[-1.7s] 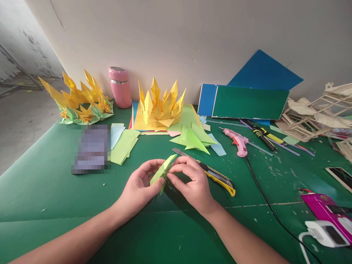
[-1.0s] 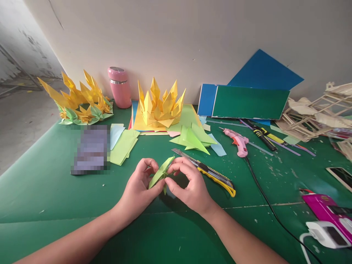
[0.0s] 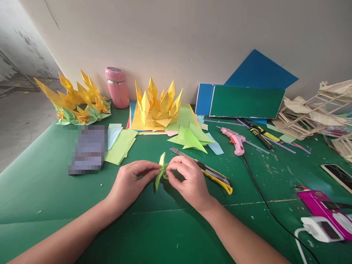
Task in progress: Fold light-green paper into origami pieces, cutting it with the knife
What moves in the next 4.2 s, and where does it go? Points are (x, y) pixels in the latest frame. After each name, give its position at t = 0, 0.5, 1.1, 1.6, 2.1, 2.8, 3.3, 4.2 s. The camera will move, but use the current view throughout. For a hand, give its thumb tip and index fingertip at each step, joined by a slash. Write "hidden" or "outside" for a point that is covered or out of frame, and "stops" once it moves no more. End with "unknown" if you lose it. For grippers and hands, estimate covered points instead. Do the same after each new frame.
light-green origami flower: (162, 172) (161, 174) (161, 178) (161, 180) (161, 180) (159, 175) (158, 171) (140, 135)
left hand: (158, 170)/(160, 170) (155, 170)/(159, 176) (161, 182)/(162, 178) (156, 178)/(159, 180) (155, 175)/(158, 178) (153, 174)/(156, 178) (151, 171)/(153, 176) (136, 133)/(141, 136)
right hand: (170, 169)/(166, 174) (170, 171)/(166, 177) (167, 173)/(166, 178) (166, 176)/(165, 180) (165, 174)/(164, 180) (165, 172)/(163, 178) (164, 167)/(161, 172) (187, 151)/(185, 143)

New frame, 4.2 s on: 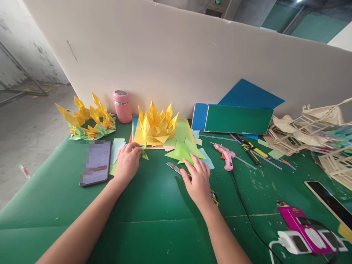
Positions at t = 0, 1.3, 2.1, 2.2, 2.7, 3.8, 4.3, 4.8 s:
light-green square paper sheet: (186, 153) (162, 177) (160, 180) (161, 180) (161, 179) (162, 182) (163, 183) (162, 180)
yellow and black utility knife: (177, 169) (177, 169) (177, 169) (177, 169) (177, 169) (191, 178) (215, 162) (212, 170)
left hand: (140, 150)/(144, 152) (161, 169)/(161, 166) (159, 169)/(156, 168) (159, 170)/(156, 168) (162, 175)/(159, 166) (163, 179)/(162, 183) (164, 179)/(162, 181) (162, 178)/(161, 180)
right hand: (182, 168)/(182, 159) (174, 176)/(168, 170) (172, 188)/(159, 176) (171, 188)/(158, 177) (165, 186)/(158, 186) (188, 182)/(188, 178) (215, 162)/(215, 163) (165, 183)/(163, 174)

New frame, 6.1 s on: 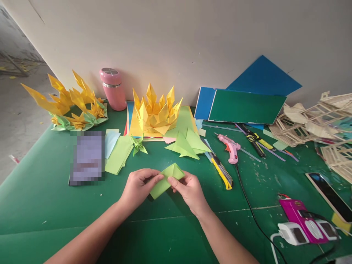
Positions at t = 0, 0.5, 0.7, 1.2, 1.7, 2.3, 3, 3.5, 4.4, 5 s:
left hand: (162, 173)/(162, 178) (162, 176)/(163, 178) (162, 177)/(164, 174) (164, 178)/(170, 179) (164, 178)/(170, 179) (158, 174)/(166, 174) (158, 175)/(165, 174) (158, 174)/(161, 176) (156, 173)/(157, 175) (155, 173)/(157, 175)
right hand: (167, 178)/(167, 179) (174, 171)/(174, 177) (175, 170)/(175, 175) (175, 170)/(173, 174) (174, 171)/(173, 175) (178, 172)/(174, 174) (166, 184)/(159, 182) stops

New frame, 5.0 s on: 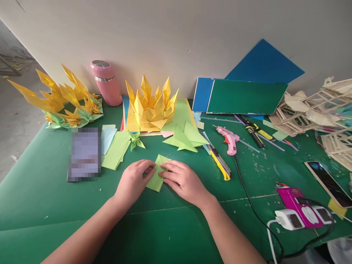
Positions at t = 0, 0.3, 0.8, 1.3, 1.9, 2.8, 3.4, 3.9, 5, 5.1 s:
light-green square paper sheet: (157, 174) (157, 174) (158, 174) (158, 173) (160, 172) (164, 172) (161, 166) (163, 163) stops
left hand: (153, 167)/(155, 169) (154, 167)/(160, 166) (155, 167)/(162, 169) (157, 174)/(160, 168) (158, 179)/(162, 166) (153, 171)/(164, 160) (145, 175)/(157, 175) (160, 174)/(161, 177) (154, 164)/(154, 169) (154, 164)/(155, 170)
right hand: (163, 178)/(157, 177) (163, 178)/(157, 176) (171, 174)/(164, 172) (159, 196)/(155, 199) (175, 163)/(170, 163) (178, 164)/(169, 156) (176, 175)/(169, 179) (175, 170)/(175, 176) (174, 166)/(170, 171) (174, 166)/(170, 171)

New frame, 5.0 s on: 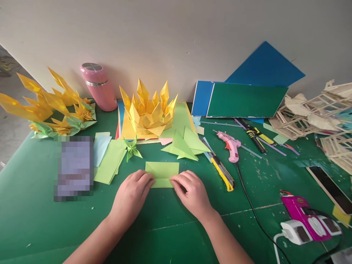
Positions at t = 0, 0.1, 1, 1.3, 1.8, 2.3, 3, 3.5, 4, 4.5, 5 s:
left hand: (153, 177)/(153, 182) (152, 178)/(153, 183) (152, 179)/(155, 180) (152, 178)/(154, 180) (152, 178)/(152, 183) (149, 179)/(156, 183) (151, 182)/(158, 184) (153, 183)/(158, 187) (153, 182)/(158, 186) (144, 182)/(159, 186) (153, 185)/(162, 187)
right hand: (174, 179)/(169, 183) (174, 179)/(170, 183) (174, 177)/(174, 185) (174, 178)/(174, 186) (174, 177)/(173, 185) (174, 178)/(172, 183) (174, 177)/(172, 181) (161, 191)/(156, 188) (181, 187)/(178, 191) (182, 183)/(177, 188) (169, 176)/(164, 161)

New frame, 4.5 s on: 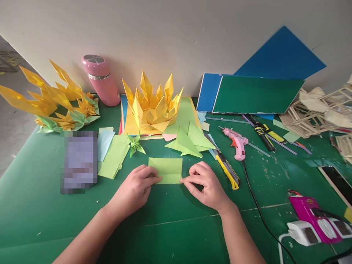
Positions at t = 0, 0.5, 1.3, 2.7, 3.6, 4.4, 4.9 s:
light-green square paper sheet: (166, 171) (167, 174) (171, 184) (167, 181) stops
left hand: (147, 178)/(163, 182) (156, 181)/(166, 182) (159, 184)/(164, 189) (164, 189)/(163, 192) (162, 181)/(165, 184) (157, 180)/(166, 184) (162, 181)/(166, 185)
right hand: (185, 179)/(181, 184) (172, 172)/(168, 157) (185, 172)/(168, 170) (178, 186)/(176, 190) (180, 179)/(180, 185) (180, 178)/(179, 183) (180, 178)/(179, 182)

